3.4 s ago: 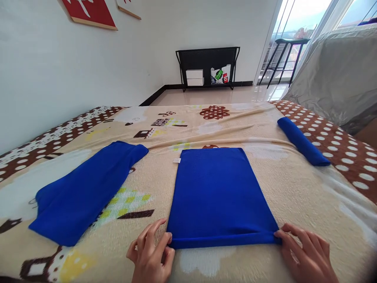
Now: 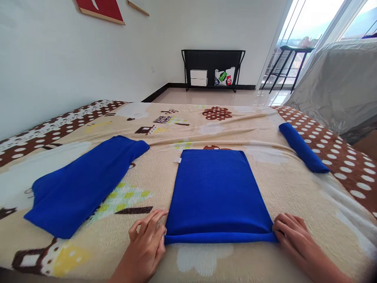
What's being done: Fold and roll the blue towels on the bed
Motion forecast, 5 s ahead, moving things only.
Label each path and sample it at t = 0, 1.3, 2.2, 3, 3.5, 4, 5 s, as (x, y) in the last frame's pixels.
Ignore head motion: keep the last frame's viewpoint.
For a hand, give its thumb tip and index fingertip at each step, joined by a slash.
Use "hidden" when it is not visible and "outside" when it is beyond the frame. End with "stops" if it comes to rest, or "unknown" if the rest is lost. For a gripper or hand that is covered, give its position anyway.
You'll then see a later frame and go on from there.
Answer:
blue towel: (217, 197) (216, 192) (216, 192) (216, 190) (215, 191) (218, 192) (217, 189)
left hand: (161, 235)/(167, 233) (213, 235)/(220, 215) (169, 232)/(174, 227) (177, 220)/(183, 200) (190, 223)/(196, 203) (171, 227)/(172, 228) (181, 216)/(185, 196)
right hand: (278, 234)/(275, 237) (228, 237)/(221, 214) (268, 228)/(262, 222) (252, 220)/(251, 198) (250, 220)/(245, 199) (271, 223)/(270, 224) (255, 217)/(256, 194)

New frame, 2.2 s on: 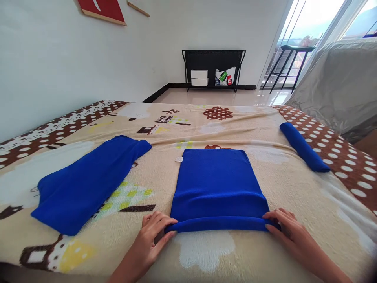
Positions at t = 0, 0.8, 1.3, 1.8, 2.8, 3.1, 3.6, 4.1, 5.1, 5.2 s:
left hand: (171, 229)/(176, 224) (180, 217)/(185, 198) (192, 220)/(198, 201) (174, 224)/(175, 225) (183, 213)/(188, 194) (171, 227)/(186, 215) (166, 218)/(176, 211) (205, 229)/(218, 213) (208, 212)/(211, 194) (194, 208)/(196, 190)
right hand: (269, 226)/(264, 219) (254, 218)/(252, 196) (251, 218)/(246, 197) (272, 221)/(271, 221) (257, 215)/(258, 192) (275, 228)/(262, 216) (274, 218)/(264, 210) (237, 230)/(227, 213) (231, 212)/(228, 193) (243, 209)/(243, 189)

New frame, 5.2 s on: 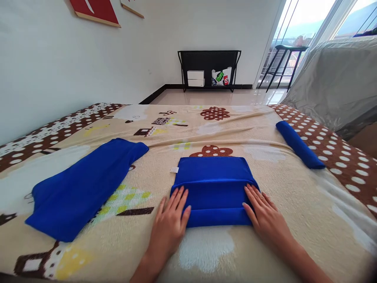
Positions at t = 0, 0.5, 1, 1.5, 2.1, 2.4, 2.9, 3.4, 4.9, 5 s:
blue towel: (216, 192) (214, 191) (215, 191) (216, 197) (215, 207) (215, 206) (215, 203) (216, 203) (214, 202) (213, 203)
left hand: (192, 209)/(194, 191) (195, 205)/(195, 187) (171, 235)/(185, 222) (168, 229)/(182, 224) (171, 239)/(184, 226) (207, 243)/(214, 222) (207, 230)/(208, 210) (201, 223)/(205, 210) (195, 213)/(194, 196) (185, 213)/(184, 197)
right hand: (240, 207)/(241, 188) (233, 202)/(232, 184) (270, 230)/(259, 215) (271, 221)/(262, 219) (266, 225)/(255, 213) (235, 234)/(223, 221) (229, 222)/(222, 207) (229, 216)/(226, 202) (234, 203)/(233, 190) (242, 201)/(244, 188)

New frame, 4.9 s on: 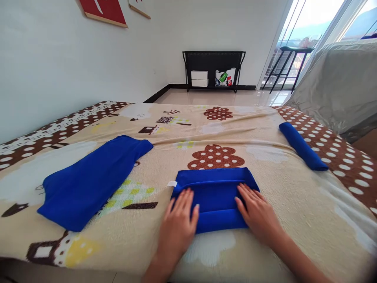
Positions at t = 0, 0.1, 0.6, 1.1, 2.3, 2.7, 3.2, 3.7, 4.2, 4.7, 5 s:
left hand: (198, 209)/(197, 193) (188, 209)/(188, 193) (190, 204)/(190, 190) (193, 200)/(190, 186) (209, 192)/(214, 182) (183, 174)/(184, 169) (182, 165)/(180, 165) (187, 165)/(190, 159) (177, 179)/(179, 166) (179, 236)/(193, 220) (178, 220)/(190, 211)
right hand: (236, 201)/(235, 189) (244, 199)/(246, 187) (245, 196)/(247, 183) (241, 193)/(242, 180) (223, 189)/(217, 177) (246, 169)/(245, 166) (241, 163)/(245, 164) (241, 163)/(238, 159) (248, 180)/(245, 164) (266, 230)/(254, 215) (263, 215)/(252, 211)

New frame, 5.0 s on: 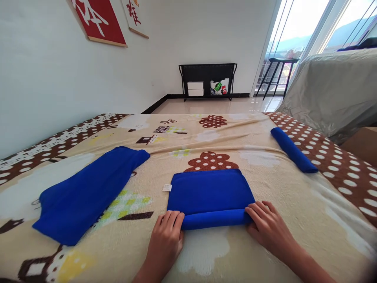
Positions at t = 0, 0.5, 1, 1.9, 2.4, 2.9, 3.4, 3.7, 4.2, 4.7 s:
blue towel: (211, 200) (210, 211) (210, 209) (211, 206) (208, 209) (209, 204) (211, 215) (210, 214) (212, 214) (210, 202)
left hand: (173, 229)/(185, 219) (171, 233)/(185, 223) (192, 245)/(196, 218) (191, 232)/(205, 212) (171, 230)/(179, 214) (171, 228)/(183, 220) (203, 226)/(209, 210) (184, 221)/(186, 204) (181, 227)/(186, 210) (176, 209)/(184, 203)
right hand: (256, 220)/(246, 216) (256, 220)/(248, 220) (243, 237)/(234, 215) (218, 230)/(213, 209) (252, 220)/(245, 202) (253, 219)/(244, 216) (227, 225)/(215, 210) (234, 218)/(233, 200) (249, 217)/(245, 200) (242, 197)/(239, 198)

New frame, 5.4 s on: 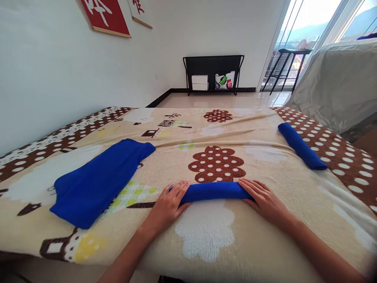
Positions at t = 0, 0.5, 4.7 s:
blue towel: (214, 191) (214, 188) (310, 144)
blue towel: (101, 182) (101, 182) (196, 233)
left hand: (189, 202)/(192, 185) (188, 198)/(186, 185) (240, 228)/(226, 244)
right hand: (245, 198)/(239, 182) (247, 193)/(245, 184) (237, 217)/(229, 220)

